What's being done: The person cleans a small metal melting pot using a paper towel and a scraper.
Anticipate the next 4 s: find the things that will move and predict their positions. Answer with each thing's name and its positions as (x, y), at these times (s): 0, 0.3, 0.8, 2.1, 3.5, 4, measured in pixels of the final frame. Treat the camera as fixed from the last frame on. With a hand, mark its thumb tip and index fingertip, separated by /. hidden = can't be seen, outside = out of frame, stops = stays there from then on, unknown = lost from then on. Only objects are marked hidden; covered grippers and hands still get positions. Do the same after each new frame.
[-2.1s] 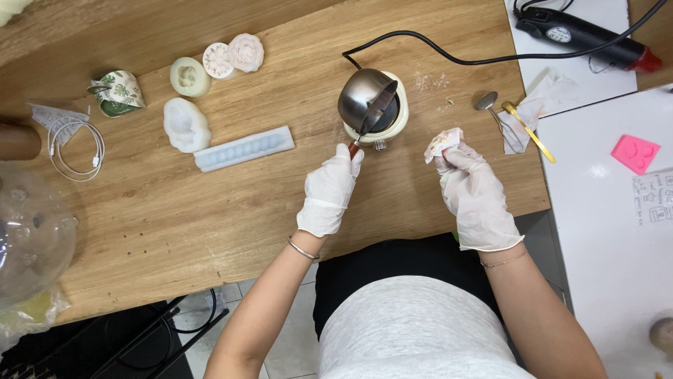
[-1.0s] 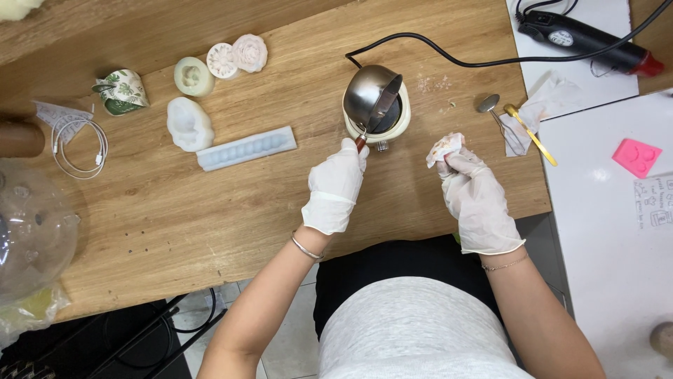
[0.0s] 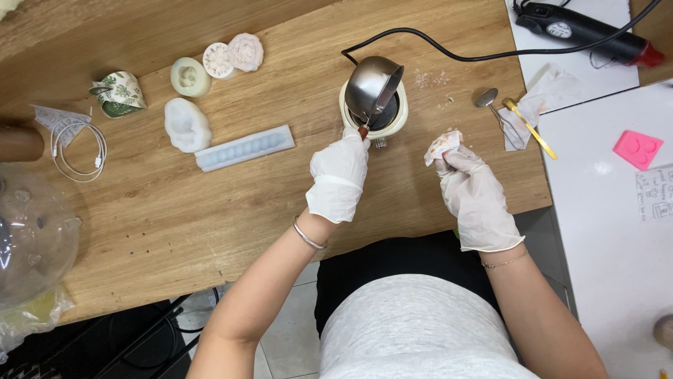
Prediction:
small steel melting pot with wooden handle: (373, 88) (374, 87) (378, 85) (366, 95) (365, 96) (368, 108)
crumpled white paper towel with orange stains: (443, 146) (443, 147) (445, 146) (379, 99) (438, 125) (450, 138)
left hand: (367, 140)/(350, 146) (368, 139)/(351, 144) (369, 133)/(352, 142) (358, 151)/(343, 156) (358, 152)/(343, 155) (369, 164)/(369, 182)
right hand: (453, 155)/(455, 143) (454, 155)/(455, 143) (455, 155)/(455, 142) (384, 109)/(380, 101) (448, 130)/(443, 113) (458, 139)/(461, 126)

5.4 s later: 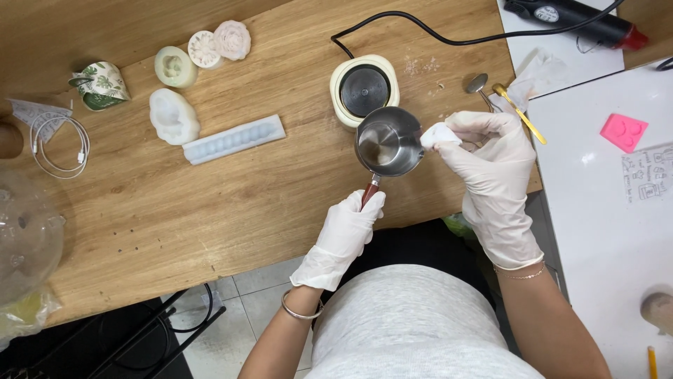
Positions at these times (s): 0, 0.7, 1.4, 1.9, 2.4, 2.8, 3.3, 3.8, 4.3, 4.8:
small steel melting pot with wooden handle: (389, 142) (385, 145) (384, 177) (380, 164) (382, 157) (391, 146) (406, 166) (394, 163) (411, 146) (411, 146)
crumpled white paper towel with orange stains: (439, 136) (414, 145) (387, 138) (391, 148) (387, 141) (480, 106) (477, 151) (488, 160) (456, 161) (438, 165)
left hand: (383, 194)/(381, 214) (385, 197)/(384, 213) (390, 210)/(382, 234) (386, 211)/(381, 226) (388, 211)/(385, 228) (386, 205)/(383, 227) (384, 203)/(375, 223) (376, 210)/(356, 195) (459, 179)/(449, 156) (419, 161)/(415, 147)
right hand: (439, 141)/(458, 123) (419, 148)/(424, 133) (397, 154)/(388, 132) (399, 169)/(395, 161) (399, 161)/(395, 151) (491, 120)/(494, 105) (501, 151)/(482, 136) (509, 163)/(502, 167) (474, 171)/(471, 182) (465, 168)/(468, 154)

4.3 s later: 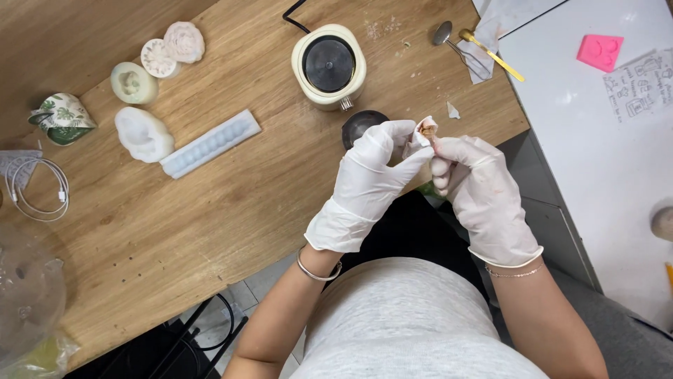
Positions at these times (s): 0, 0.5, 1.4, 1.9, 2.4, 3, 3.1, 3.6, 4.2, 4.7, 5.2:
crumpled white paper towel with orange stains: (425, 134) (406, 141) (408, 150) (409, 138) (423, 149) (425, 146) (429, 137) (465, 110) (456, 123) (460, 123) (460, 134)
left hand: (430, 153)/(416, 130) (385, 140)/(381, 126) (406, 172)/(392, 125) (407, 159)/(403, 120) (418, 171)/(415, 129) (420, 148)/(419, 127) (421, 142)/(426, 124) (436, 127)/(423, 125) (426, 137)/(422, 142) (428, 130)/(391, 61) (446, 134)/(444, 85)
right hand: (446, 140)/(444, 152) (433, 139)/(436, 123) (432, 126)/(429, 123) (417, 152)/(428, 103) (430, 163)/(428, 131) (436, 143)/(436, 126) (437, 144)/(438, 138) (473, 130)/(481, 129) (509, 117)/(492, 112) (500, 119)/(485, 91) (521, 91)/(488, 93)

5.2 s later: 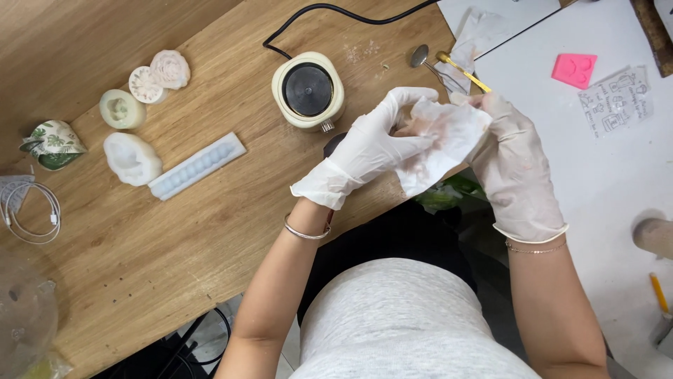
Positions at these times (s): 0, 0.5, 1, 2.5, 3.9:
small steel melting pot with wooden handle: (334, 145) (334, 145) (334, 145) (334, 145) (293, 92)
crumpled white paper towel with orange stains: (442, 142) (415, 120) (412, 129) (394, 127) (299, 78)
left hand: (428, 143)/(424, 96) (406, 125)/(387, 96) (389, 121)/(393, 129) (384, 133)/(394, 135) (309, 134)/(299, 144)
right hand: (495, 100)/(465, 102) (418, 141)/(418, 120) (415, 152)/(426, 121) (389, 156)/(390, 124) (306, 95)/(298, 76)

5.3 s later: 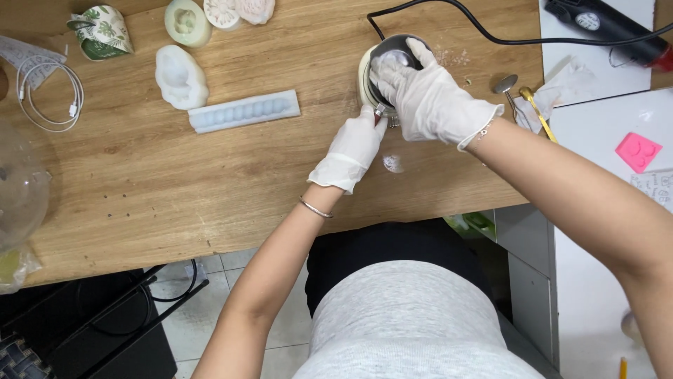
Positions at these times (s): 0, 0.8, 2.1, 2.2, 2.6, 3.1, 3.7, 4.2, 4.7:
small steel melting pot with wooden handle: (400, 69) (407, 76) (410, 71) (411, 71) (405, 66) (406, 64) (404, 62) (406, 60) (414, 50)
crumpled white paper towel with orange stains: (387, 69) (407, 86) (483, 72) (438, 64) (402, 75) (391, 82) (383, 62) (384, 65) (386, 52)
left hand: (383, 120)/(368, 120) (381, 127)/(368, 126) (385, 112)/(374, 118) (385, 110)/(375, 116) (373, 109)/(368, 108) (369, 115)/(363, 108) (367, 110)/(363, 103) (369, 110)/(366, 105) (381, 115)/(370, 110)
right hand: (402, 115)/(378, 76) (400, 104)/(399, 89) (474, 84)/(471, 73) (437, 82)/(432, 74) (403, 83)/(403, 84) (408, 100)/(404, 91) (387, 85)/(380, 79) (375, 65)/(371, 58) (395, 59)/(386, 46)

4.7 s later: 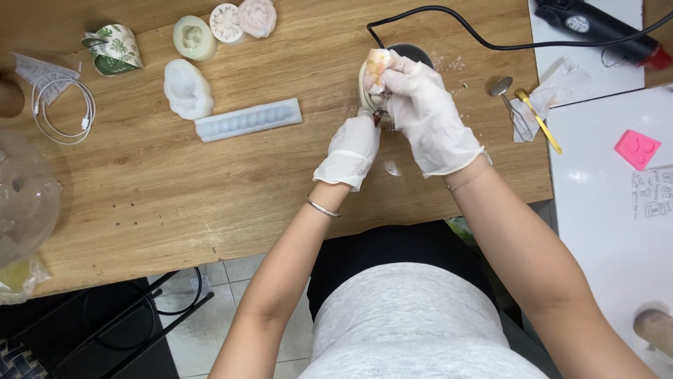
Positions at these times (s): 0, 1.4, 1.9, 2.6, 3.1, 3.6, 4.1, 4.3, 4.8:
small steel melting pot with wooden handle: (405, 65) (387, 85) (390, 83) (387, 79) (387, 83) (390, 86) (392, 86) (396, 84) (385, 83)
crumpled white paper towel with orange stains: (376, 67) (420, 140) (376, 99) (376, 92) (375, 73) (388, 75) (401, 77) (393, 90) (479, 105)
left hand: (377, 126)/(366, 122) (382, 160)/(384, 130) (391, 131)/(390, 151) (377, 128)/(368, 134) (375, 134)/(365, 137) (371, 131)/(362, 136) (363, 131)/(357, 132) (370, 132)/(362, 134) (369, 128)/(363, 134)
right hand: (385, 74)/(376, 62) (427, 140)/(422, 119) (383, 102)/(378, 95) (379, 101)/(380, 103) (382, 77)/(373, 72) (416, 105)/(401, 101) (405, 92)/(401, 84) (385, 100)/(381, 97) (477, 120)/(478, 102)

